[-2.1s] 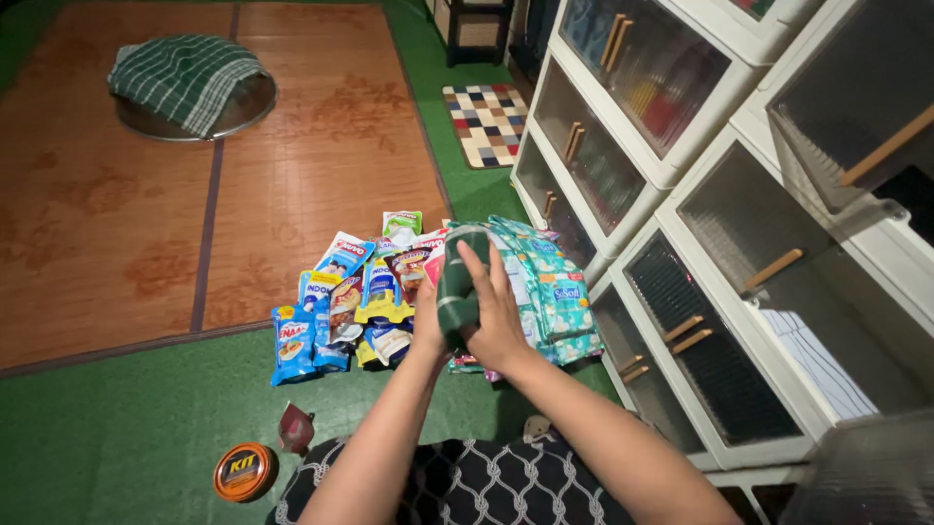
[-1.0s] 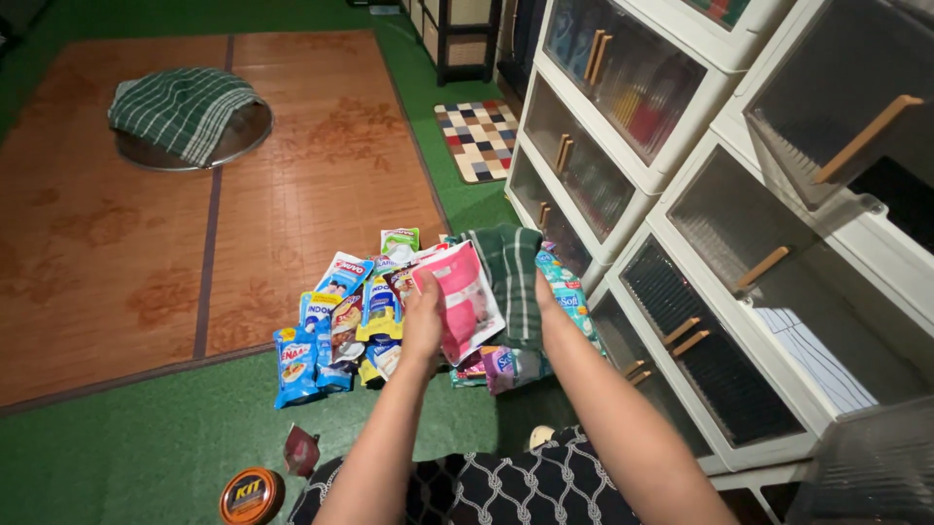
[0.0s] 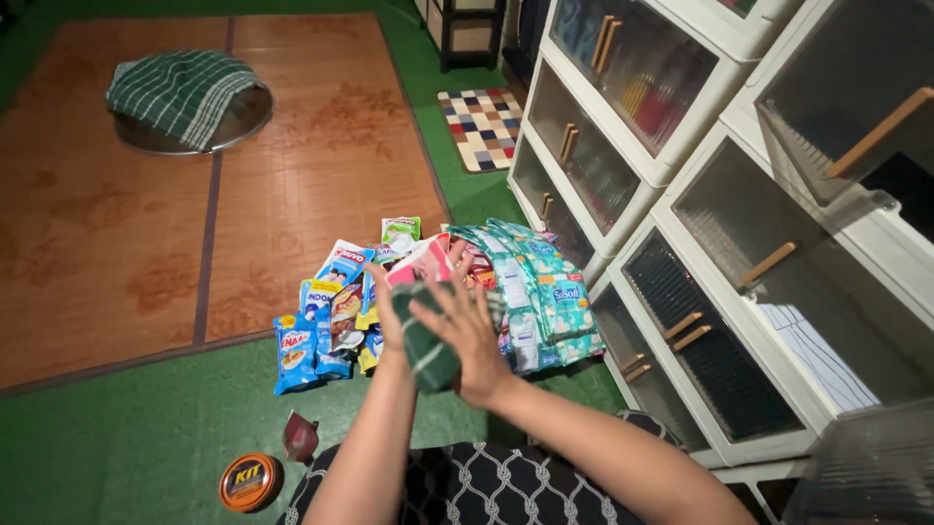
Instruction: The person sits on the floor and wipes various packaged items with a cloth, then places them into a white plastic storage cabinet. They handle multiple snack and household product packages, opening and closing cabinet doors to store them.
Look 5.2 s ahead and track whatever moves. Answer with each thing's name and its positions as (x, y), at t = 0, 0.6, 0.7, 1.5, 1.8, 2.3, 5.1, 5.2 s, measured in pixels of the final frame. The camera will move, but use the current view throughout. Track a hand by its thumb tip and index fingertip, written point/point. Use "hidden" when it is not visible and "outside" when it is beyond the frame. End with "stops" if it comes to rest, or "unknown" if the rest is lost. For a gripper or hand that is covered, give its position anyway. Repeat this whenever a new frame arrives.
green checked cloth: (430, 335) (499, 301) (503, 305) (542, 287) (545, 271) (598, 260) (569, 292) (562, 288)
pink Nuvo pouch: (422, 267) (458, 301) (462, 304) (493, 302) (510, 297) (556, 299) outside outside
left hand: (358, 265)/(443, 238) (422, 265)/(461, 241) (419, 265)/(464, 242) (473, 270)/(485, 274) (458, 263)/(489, 252) (514, 261)/(547, 250) (515, 255)/(565, 252) (509, 252)/(559, 248)
right hand: (428, 352)/(417, 300) (491, 286)/(494, 260) (497, 279)/(497, 259) (539, 266)/(542, 237) (551, 278)/(550, 244) (563, 321)/(578, 271) unknown

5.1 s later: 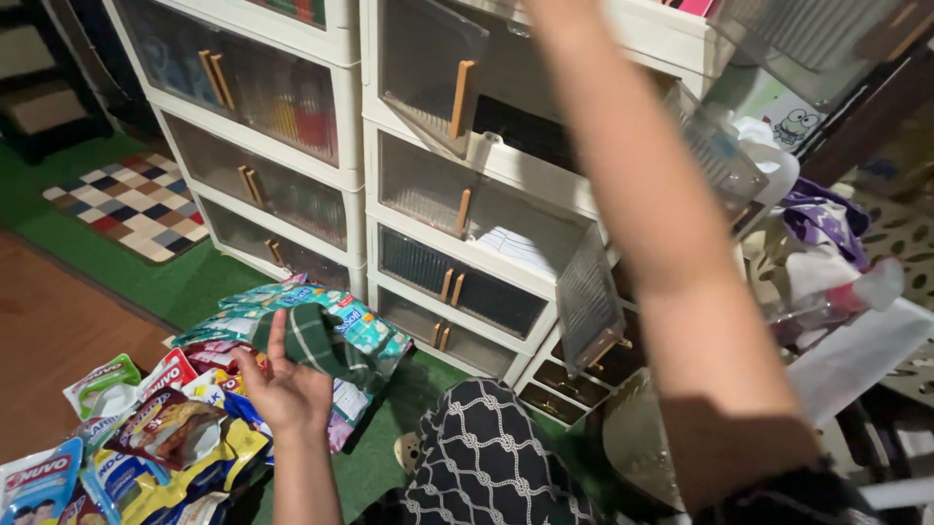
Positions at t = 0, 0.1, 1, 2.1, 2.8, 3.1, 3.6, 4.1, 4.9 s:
green checked cloth: (314, 341) (303, 343) (229, 390) (230, 409) (281, 337) (306, 302) (298, 337) (289, 357) (304, 374)
pink Nuvo pouch: hidden hidden hidden outside (230, 387) (203, 362) (226, 346) (229, 350) (158, 344)
left hand: (230, 351)/(282, 309) (219, 355)/(273, 311) outside outside (238, 379)/(234, 360) (223, 359)/(236, 349) (222, 353)/(252, 333) (228, 348)/(244, 341) (228, 349)/(217, 337)

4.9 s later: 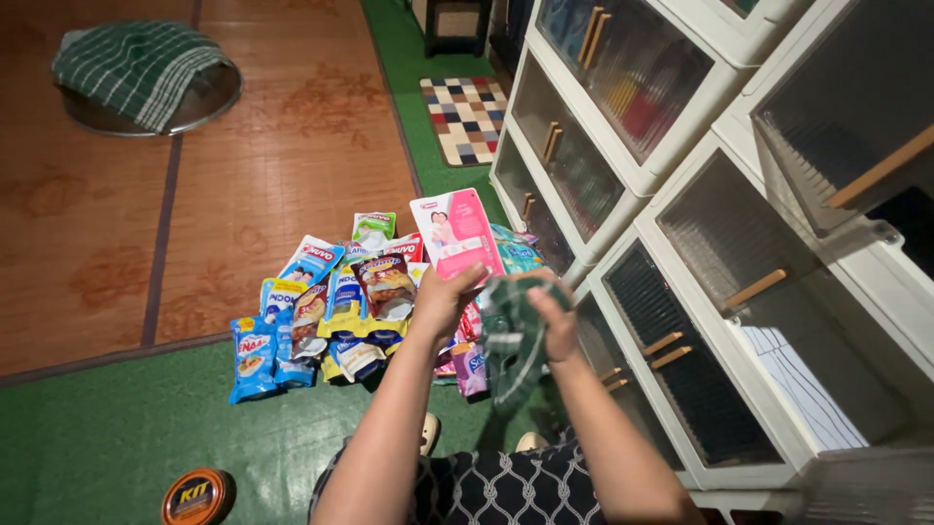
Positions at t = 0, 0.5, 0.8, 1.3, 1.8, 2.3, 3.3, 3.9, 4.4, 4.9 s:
green checked cloth: (514, 332) (526, 268) (507, 261) (557, 282) (548, 328) (554, 297) (513, 258) (535, 254) (553, 293) (611, 327)
pink Nuvo pouch: (458, 238) (495, 268) (477, 272) (497, 261) (539, 256) (500, 242) (484, 275) (499, 283) (531, 250) (582, 269)
left hand: (479, 267)/(478, 251) (508, 313)/(508, 293) (504, 316)/(504, 297) (499, 310)/(492, 256) (518, 310)/(490, 250) (486, 265)/(489, 253) (474, 275)/(484, 295) (477, 275)/(486, 299) (488, 261)/(514, 247) (549, 271)/(578, 267)
right hand: (533, 290)/(520, 279) (516, 261)/(518, 234) (498, 279)/(498, 250) (569, 251)/(573, 238) (561, 257)/(546, 247) (589, 253)/(574, 244) (499, 273)/(509, 249) (519, 258)/(530, 242) (567, 267)/(573, 252) (638, 276)/(645, 259)

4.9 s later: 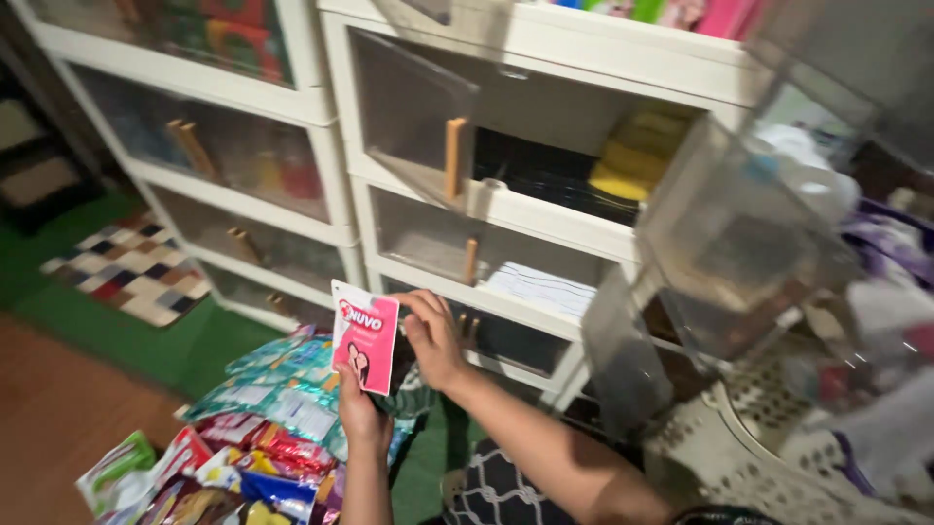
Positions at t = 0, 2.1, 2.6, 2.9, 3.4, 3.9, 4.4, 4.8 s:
green checked cloth: (410, 372) (370, 392) (365, 390) (366, 393) (366, 389) (356, 391) (349, 396) (346, 398)
pink Nuvo pouch: (363, 337) (725, 11) (746, 10) (759, 9) (781, 8) (769, 2) outside outside
left hand: (339, 363)/(360, 337) (318, 386)/(351, 360) (316, 386)/(347, 362) (313, 386)/(346, 361) (314, 385)/(347, 359) (302, 389)/(337, 361) (294, 391)/(330, 363) (289, 394)/(326, 366)
right hand: (394, 322)/(392, 302) (706, 5)/outside unknown

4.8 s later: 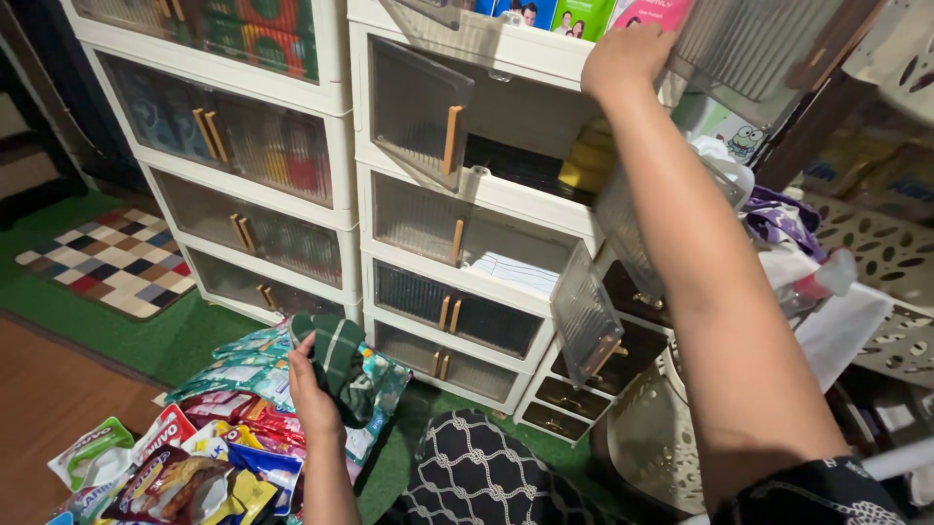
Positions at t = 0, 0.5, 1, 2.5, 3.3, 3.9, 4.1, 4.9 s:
green checked cloth: (337, 359) (335, 358) (331, 360) (393, 290) (475, 231) (522, 198) (522, 193) (510, 192)
black plastic tray: (492, 159) (492, 159) (492, 159) (492, 159) (403, 141) (431, 129) (426, 127) (432, 145)
black plastic tray: (537, 172) (537, 172) (537, 172) (537, 172) (537, 172) (504, 153) (518, 145) (494, 161)
left hand: (286, 352)/(316, 332) (285, 354)/(315, 334) (283, 356)/(310, 335) (334, 359)/(354, 331) (329, 356)/(328, 349) (473, 206)/(463, 184) (482, 148)/(461, 130) (453, 171)/(444, 169)
right hand: (605, 63)/(623, 49) (606, 62)/(625, 42) (594, 67)/(611, 47) (400, 305)/(394, 262) (452, 164)/(453, 161) (529, 167)/(525, 154) (528, 174)/(521, 162) (513, 175)/(508, 164)

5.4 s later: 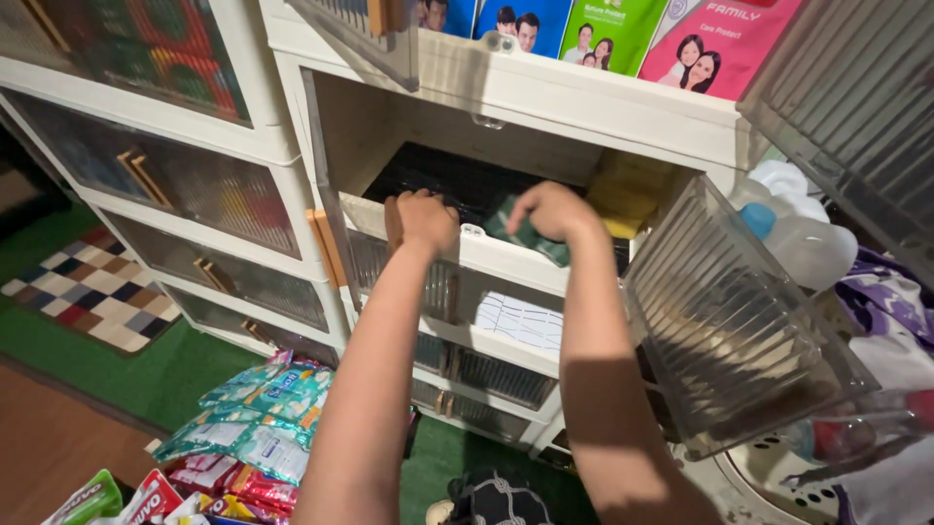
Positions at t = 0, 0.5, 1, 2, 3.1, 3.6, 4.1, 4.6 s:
green checked cloth: (522, 233) (519, 218) (523, 219) hidden (512, 215) (551, 222) (607, 65) (695, 88)
translucent cabinet door with wooden handle: (325, 197) (325, 197) (325, 197) (325, 197) (325, 197) (322, 119) (305, 140) (312, 131)
translucent left-hinged cabinet door: (365, 32) (365, 32) outside outside outside (386, 1) stops
translucent right-hinged cabinet door: (849, 117) (849, 117) (849, 117) (833, 43) (660, 0) (671, 15) stops
black plastic tray: (420, 172) (493, 216) stops
left hand: (448, 207)/(439, 209) (490, 229)/(485, 217) (502, 126)/outside (804, 237)/outside (521, 83)/outside (387, 212)/(386, 152) (337, 230)/(325, 177) (332, 234)/(315, 181)
right hand: (542, 221)/(508, 222) (540, 223)/(516, 217) (532, 223)/(519, 219) (524, 220)/(516, 222) (529, 216)/(512, 212) (565, 249)/(545, 226) (553, 134)/(555, 43) (640, 146)/(642, 73)

